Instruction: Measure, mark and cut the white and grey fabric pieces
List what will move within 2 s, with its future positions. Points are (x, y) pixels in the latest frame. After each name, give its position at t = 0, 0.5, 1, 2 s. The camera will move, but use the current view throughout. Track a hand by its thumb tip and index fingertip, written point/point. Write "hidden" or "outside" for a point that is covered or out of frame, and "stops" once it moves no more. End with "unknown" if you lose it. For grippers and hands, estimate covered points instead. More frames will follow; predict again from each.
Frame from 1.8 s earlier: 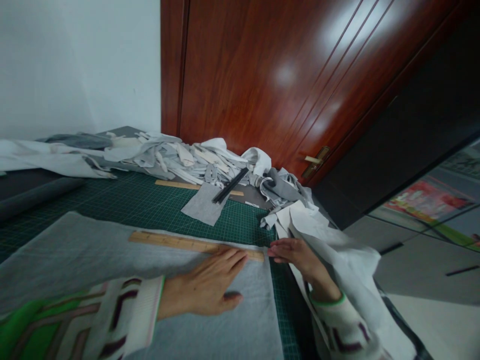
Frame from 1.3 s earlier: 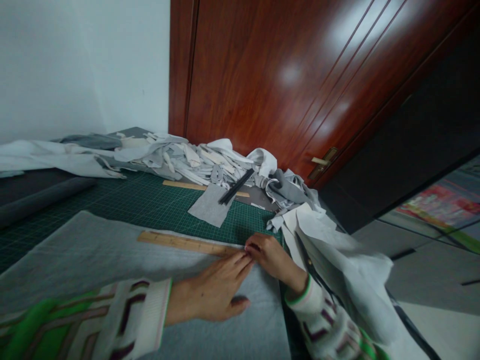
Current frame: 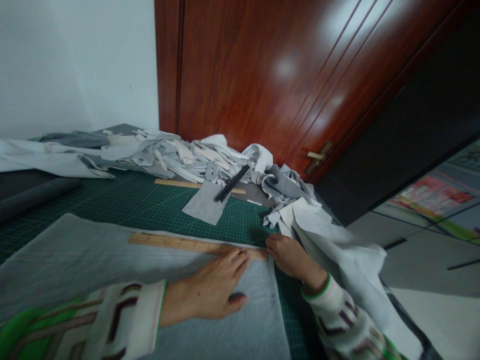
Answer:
wooden ruler: (197, 246) (197, 246) (198, 260) (191, 262)
small pink tailor's chalk: (267, 249) (265, 239) (263, 229) (246, 224)
left hand: (242, 301)/(248, 263) (241, 300)/(249, 263) (243, 293)/(254, 271) (238, 287)/(240, 260)
right hand: (271, 247)/(268, 252) (286, 243)/(283, 248) (264, 230)/(262, 233) (252, 250)/(253, 248)

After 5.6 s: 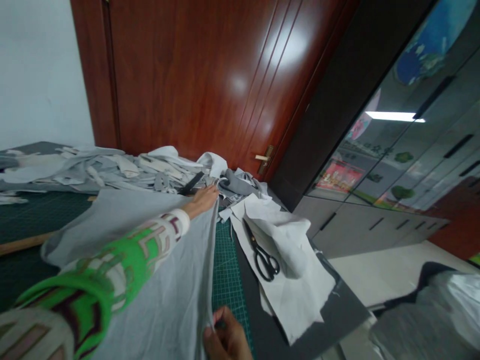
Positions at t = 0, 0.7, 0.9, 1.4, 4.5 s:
light grey fabric piece: (154, 270) (155, 257) (154, 269) (154, 269) (158, 289)
left hand: (223, 201)/(222, 196) (184, 306)/(203, 268) (188, 336)/(210, 284) (192, 340)/(208, 279) unknown

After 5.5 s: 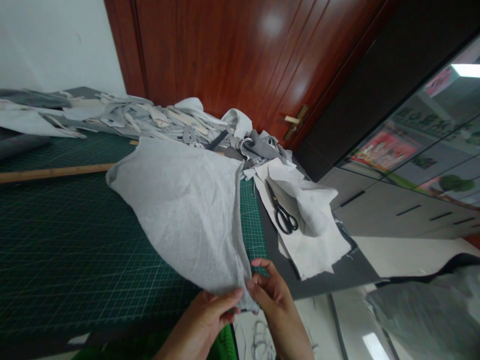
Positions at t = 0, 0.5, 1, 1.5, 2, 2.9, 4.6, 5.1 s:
black tailor's scissors: (280, 209) (280, 209) (280, 209) (280, 209) (280, 209) (280, 209) hidden (319, 312)
left hand: (244, 289)/(241, 288) (256, 299)/(252, 297) (259, 306)/(252, 316) (257, 307)/(252, 314) (258, 308)/(253, 304) (262, 311)/(249, 321) (261, 319)/(253, 321) (262, 325)/(254, 330)
right hand: (250, 276)/(251, 266) (259, 280)/(257, 270) (259, 301)/(258, 286) (260, 303)/(259, 288) (255, 291)/(252, 299) (282, 266)/(276, 282) unknown

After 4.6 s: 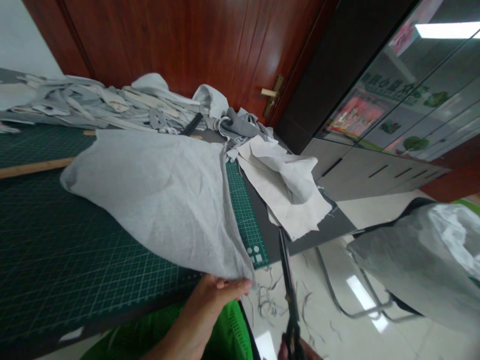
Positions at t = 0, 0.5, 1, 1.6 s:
light grey fabric piece: (165, 195) (168, 200) (175, 202) (175, 201)
black tailor's scissors: hidden (304, 265) (296, 253) (297, 250)
left hand: (254, 279)/(248, 283) (255, 283)/(249, 290) (252, 292)/(249, 301) (255, 293)/(256, 288)

